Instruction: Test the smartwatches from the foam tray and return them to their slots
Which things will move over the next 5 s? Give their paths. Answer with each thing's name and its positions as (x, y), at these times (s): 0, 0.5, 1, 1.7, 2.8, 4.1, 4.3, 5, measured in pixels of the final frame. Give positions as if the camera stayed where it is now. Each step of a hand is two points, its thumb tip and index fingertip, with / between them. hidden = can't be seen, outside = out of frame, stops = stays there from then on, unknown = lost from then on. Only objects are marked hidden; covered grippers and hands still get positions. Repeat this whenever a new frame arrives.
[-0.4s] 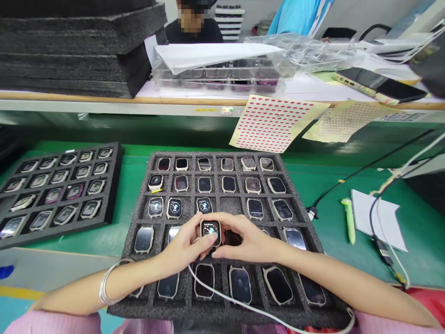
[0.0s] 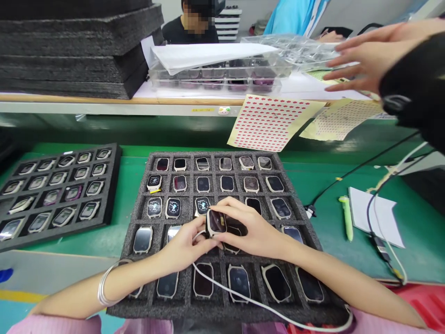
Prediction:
smartwatch with silver case: (216, 223) (213, 226) (209, 230) (211, 233) (229, 209) stops
smartwatch with silver case: (254, 206) (254, 206) (254, 206) (254, 206) (257, 210) (232, 237) stops
left hand: (221, 241)/(221, 225) (221, 245)/(219, 233) (217, 238)/(216, 237) (217, 241)/(213, 242) (248, 259)/(242, 245) (247, 245)/(241, 240) (248, 246)/(242, 240) (246, 247)/(246, 237)
right hand: (218, 233)/(208, 210) (214, 236)/(204, 214) (212, 248)/(203, 218) (218, 260)/(202, 219) (260, 221)/(256, 206) (235, 252)/(232, 229) stops

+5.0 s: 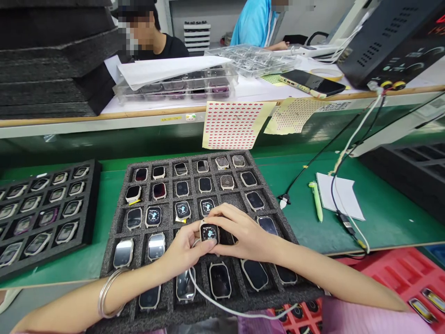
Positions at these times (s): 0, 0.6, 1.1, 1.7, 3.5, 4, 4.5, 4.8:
smartwatch with silver case: (209, 234) (228, 203) (234, 203) stops
smartwatch with silver case: (254, 200) (259, 203) (262, 204) (255, 197) (211, 235) (209, 234) (207, 233) (212, 242)
left hand: (217, 239)/(219, 231) (224, 250)/(222, 232) unknown
right hand: (211, 246)/(204, 224) (227, 223)/(222, 200) (268, 211)/(256, 202) (252, 210)/(245, 194) (214, 255)/(200, 220) (189, 223)/(167, 210) unknown

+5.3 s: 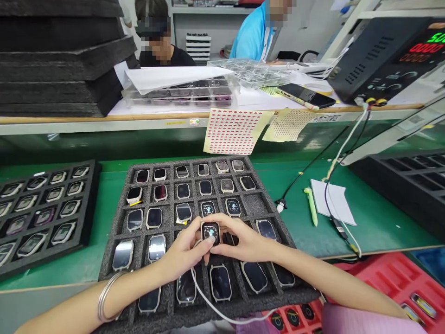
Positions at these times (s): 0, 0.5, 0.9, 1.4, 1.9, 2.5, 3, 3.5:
smartwatch with silver case: (210, 233) (210, 236) (219, 237) (262, 207) (255, 204) stops
smartwatch with silver case: (266, 229) (266, 229) (266, 229) (266, 229) (273, 232) (209, 227) (212, 237) (212, 238)
left hand: (214, 237)/(214, 225) (214, 240)/(213, 233) (226, 258)/(223, 228) (222, 244)/(221, 232) (221, 259)/(221, 239) (216, 236)/(214, 226) (220, 243)/(221, 239) (221, 244)/(222, 235)
right hand: (213, 251)/(200, 219) (213, 251)/(202, 223) (227, 245)/(214, 222) (275, 223)/(264, 212) (272, 244)/(262, 228) (211, 236)/(201, 221) (216, 246)/(206, 229) (213, 249)/(206, 229)

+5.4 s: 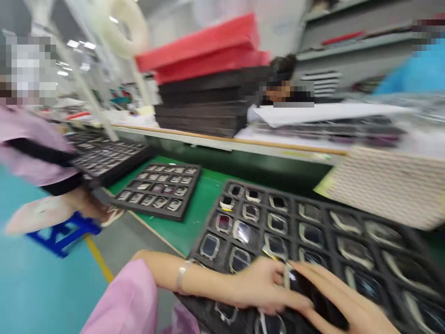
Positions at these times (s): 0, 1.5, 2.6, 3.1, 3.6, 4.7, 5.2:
smartwatch with silver case: (296, 281) (305, 326) hidden hidden hidden outside outside
smartwatch with silver case: hidden hidden hidden hidden (278, 283) (290, 305) (294, 317)
left hand: (326, 319)/(312, 306) outside unknown
right hand: (273, 277)/(267, 256) outside/(302, 301) unknown

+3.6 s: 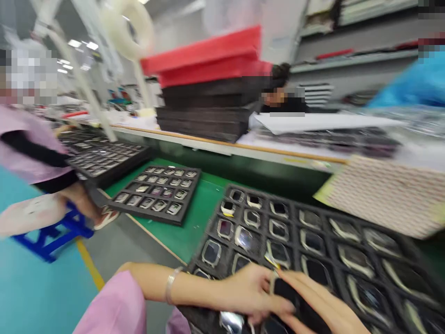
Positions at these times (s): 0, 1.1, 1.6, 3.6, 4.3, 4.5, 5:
smartwatch with silver case: (284, 292) (291, 313) (294, 320) (321, 318) stops
smartwatch with silver case: hidden hidden hidden (251, 289) (254, 306) (277, 288) hidden
black charging dock with white cable: hidden hidden hidden hidden hidden (249, 290) (236, 287)
left hand: (303, 321)/(295, 317) (308, 331)/(305, 322) outside/(311, 324) (264, 314)/(248, 308) (264, 321)/(263, 317) outside/(262, 307) (251, 313)/(243, 293)
right hand: (284, 312)/(274, 281) (290, 333)/(282, 291) outside/(293, 303) unknown

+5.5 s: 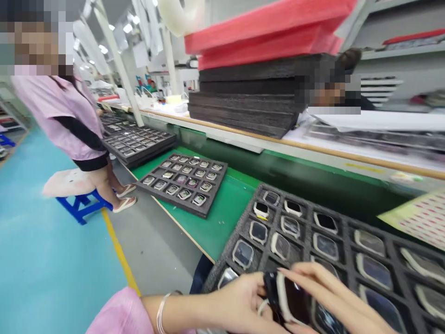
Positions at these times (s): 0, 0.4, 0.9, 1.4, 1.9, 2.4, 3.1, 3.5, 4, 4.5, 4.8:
smartwatch with silver case: (295, 299) (273, 302) (276, 308) (278, 321) (277, 322) (277, 317) (275, 315) (299, 287) hidden hidden hidden
smartwatch with silver case: (243, 254) (243, 254) (243, 254) (243, 254) (243, 254) (243, 254) (243, 254) (243, 254) (241, 251) (242, 247) (254, 309)
black charging dock with white cable: (273, 293) hidden hidden hidden hidden hidden hidden (270, 312) (252, 299) (248, 286) (240, 295)
left hand: outside/(288, 300) (288, 318)/(280, 310) (297, 324)/(284, 318) outside/(286, 333) outside (287, 333)/(280, 332) (290, 328)/(280, 326) outside/(286, 326) outside/(263, 311) (262, 310)/(260, 293) outside/(263, 307)
right hand: (293, 305)/(282, 272) (274, 320)/(262, 281) (278, 321)/(264, 286) outside/(268, 294) outside/(269, 300) outside/(269, 295) outside/(266, 291) (293, 303)/(287, 270) (248, 261)/(243, 247) (247, 248)/(241, 230) (265, 327)/(244, 288)

